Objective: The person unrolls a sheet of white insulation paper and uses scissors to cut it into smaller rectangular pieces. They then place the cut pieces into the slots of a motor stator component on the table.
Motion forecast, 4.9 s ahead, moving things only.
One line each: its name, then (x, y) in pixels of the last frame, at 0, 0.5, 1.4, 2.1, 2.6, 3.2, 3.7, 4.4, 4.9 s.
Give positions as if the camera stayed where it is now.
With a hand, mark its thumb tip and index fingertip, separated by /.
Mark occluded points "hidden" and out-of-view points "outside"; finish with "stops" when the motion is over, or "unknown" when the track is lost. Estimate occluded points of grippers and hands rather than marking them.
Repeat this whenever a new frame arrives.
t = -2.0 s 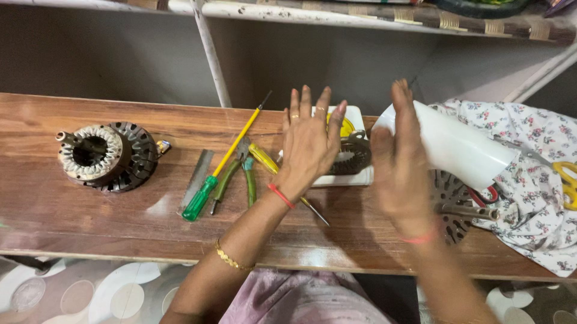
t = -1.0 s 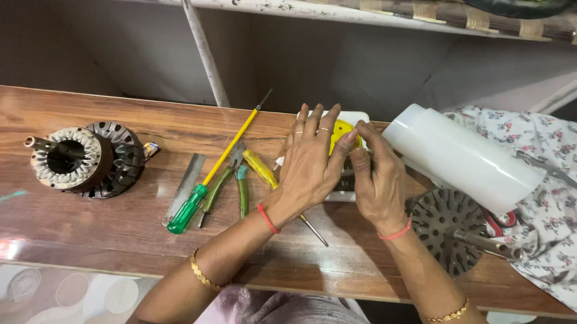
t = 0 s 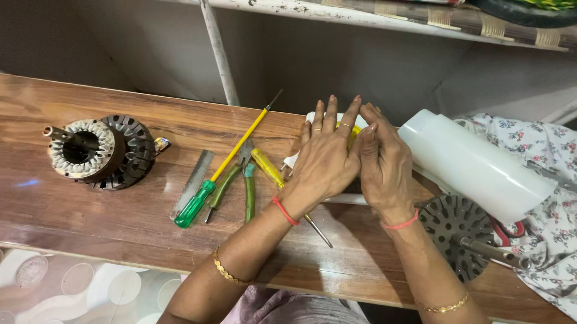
left hand: (369, 134)/(357, 96) (363, 134)/(352, 98) (357, 137)/(347, 106) (357, 137)/(344, 111) (354, 138)/(342, 111) (352, 171)/(339, 136) (360, 154)/(341, 136) (369, 141)/(353, 124) (369, 141)/(350, 118)
right hand: (368, 129)/(363, 107) (365, 128)/(361, 108) (367, 128)/(355, 113) (365, 130)/(352, 117) (362, 128)/(352, 120) (358, 157)/(348, 135) (357, 159)/(360, 134) (365, 143)/(363, 120) (361, 151)/(365, 124)

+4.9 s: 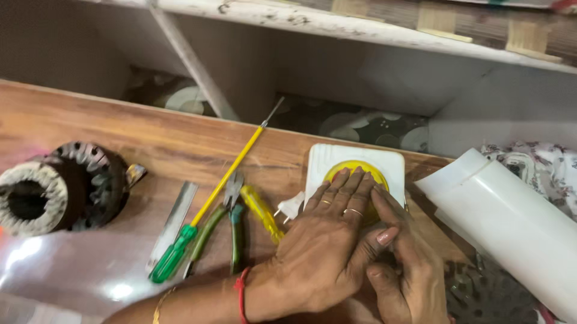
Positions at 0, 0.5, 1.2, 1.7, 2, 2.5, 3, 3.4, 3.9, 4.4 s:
left hand: (387, 234)/(364, 179) (379, 238)/(358, 185) (370, 140)/(372, 135) (374, 171)/(369, 159) (374, 179)/(369, 161) (371, 182)/(370, 173) (375, 183)/(373, 170) (376, 181)/(371, 176) (360, 184)/(345, 184) (363, 185)/(347, 189)
right hand: (374, 265)/(383, 194) (368, 256)/(372, 204) (369, 184)/(344, 170) (352, 225)/(333, 208) (351, 229)/(332, 209) (347, 230)/(331, 208) (354, 225)/(336, 202) (353, 224)/(338, 207) (363, 222)/(354, 216) (386, 227)/(353, 218)

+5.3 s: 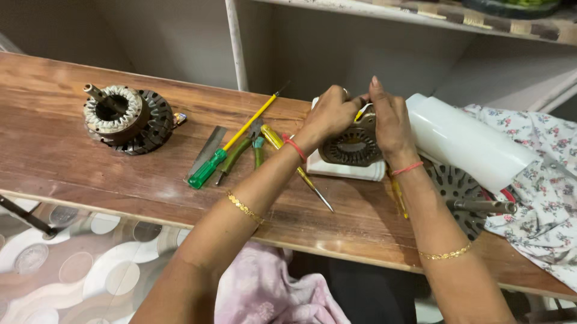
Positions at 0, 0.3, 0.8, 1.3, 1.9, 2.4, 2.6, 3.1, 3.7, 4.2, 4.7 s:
left hand: (363, 97)/(347, 113) (359, 98)/(345, 115) (357, 99)/(348, 113) (365, 93)/(350, 105) (354, 124)/(357, 126) (347, 120)/(347, 137) (346, 121)/(348, 134) (343, 124)/(350, 131) (327, 151)/(331, 135) (325, 150)/(328, 136) (324, 108)/(328, 115)
right hand: (377, 79)/(364, 108) (378, 80)/(361, 105) (380, 82)/(363, 106) (381, 84)/(361, 103) (387, 101)/(364, 118) (387, 98)/(362, 118) (385, 98)/(361, 118) (379, 102)/(352, 126) (366, 121)/(360, 124) stops

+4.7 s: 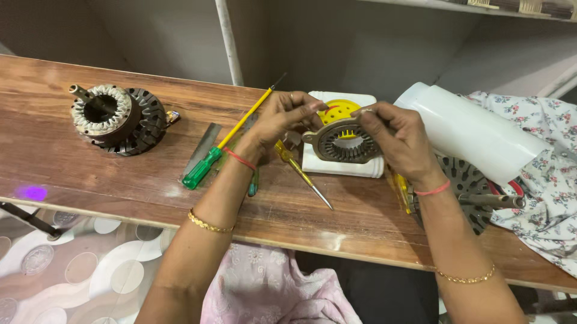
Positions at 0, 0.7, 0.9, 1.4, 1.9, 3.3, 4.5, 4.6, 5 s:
white insulation paper roll: (473, 131) (454, 127) (451, 123) (457, 116) (482, 109) (475, 93) (433, 57) (426, 70) (418, 91)
left hand: (317, 103)/(323, 110) (324, 111)/(326, 116) (323, 109)/(324, 116) (320, 106)/(322, 112) (326, 99)/(327, 104) (252, 99)/(255, 96) (369, 86)/(363, 84) (362, 88)/(359, 88) (355, 98)/(355, 100)
right hand: (363, 116)/(352, 118) (468, 153)/(502, 112) (468, 158)/(498, 105) (484, 144)/(502, 100) (515, 134)/(515, 96) (502, 127)/(515, 81) (487, 65)/(460, 54) (480, 74)/(451, 70) (491, 76)/(474, 82)

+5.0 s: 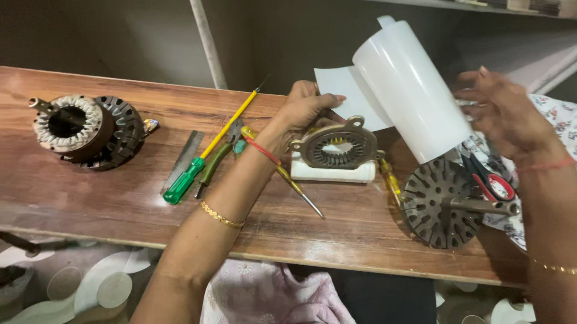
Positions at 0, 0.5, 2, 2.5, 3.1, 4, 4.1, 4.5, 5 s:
white insulation paper roll: (406, 90) (421, 78) (407, 75) (405, 76) (412, 64) (397, 124) (395, 131) (389, 133) (382, 141)
slotted metal stator ring with lugs: (338, 147) (338, 147) (338, 147) (338, 147) (340, 143) (327, 128) stops
white and yellow extension box: (333, 168) (333, 168) (333, 168) (333, 168) (325, 125) (296, 120) (297, 126) stops
yellow tester screwdriver: (283, 173) (283, 173) (283, 173) (283, 173) (283, 173) (256, 179) stops
left hand: (342, 98)/(342, 101) (342, 101)/(342, 106) (360, 84)/(355, 86) (366, 110)/(370, 112) (340, 141)/(336, 137) (327, 138)/(301, 114) (345, 159)/(327, 133) (366, 191)/(362, 174) (359, 182)/(356, 188)
right hand: (479, 74)/(462, 79) (426, 135)/(457, 58) (399, 145)/(395, 97) (420, 127)/(419, 127) (461, 86)/(474, 94) (459, 153)/(441, 137) (448, 173)/(428, 154) (433, 183)/(424, 169) (422, 187)/(432, 189)

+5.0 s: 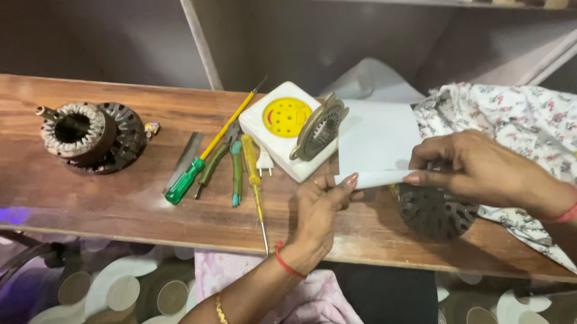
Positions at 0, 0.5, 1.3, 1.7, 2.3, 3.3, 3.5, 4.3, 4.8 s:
white insulation paper roll: (377, 140) (380, 143) (380, 133) (383, 124) (403, 117) (386, 100) (385, 98) stops
red and black scissors: (481, 168) (481, 168) (481, 168) (481, 168) (481, 168) (481, 168) (481, 168) (486, 162) (511, 169)
left hand: (354, 180)/(352, 186) (353, 181)/(351, 188) (359, 175)/(335, 160) (386, 172)/(382, 181) (400, 133)/(398, 130) (384, 118)/(375, 99) (388, 113)/(379, 86) (383, 118)/(375, 93) (383, 116)/(376, 91)
right hand: (416, 183)/(427, 186) (402, 195)/(410, 191) (396, 193)/(408, 183) (397, 190)/(406, 191) (439, 122)/(454, 117) (524, 179)/(530, 168) (525, 178)/(530, 165) (486, 179)/(487, 154) (517, 175)/(505, 161)

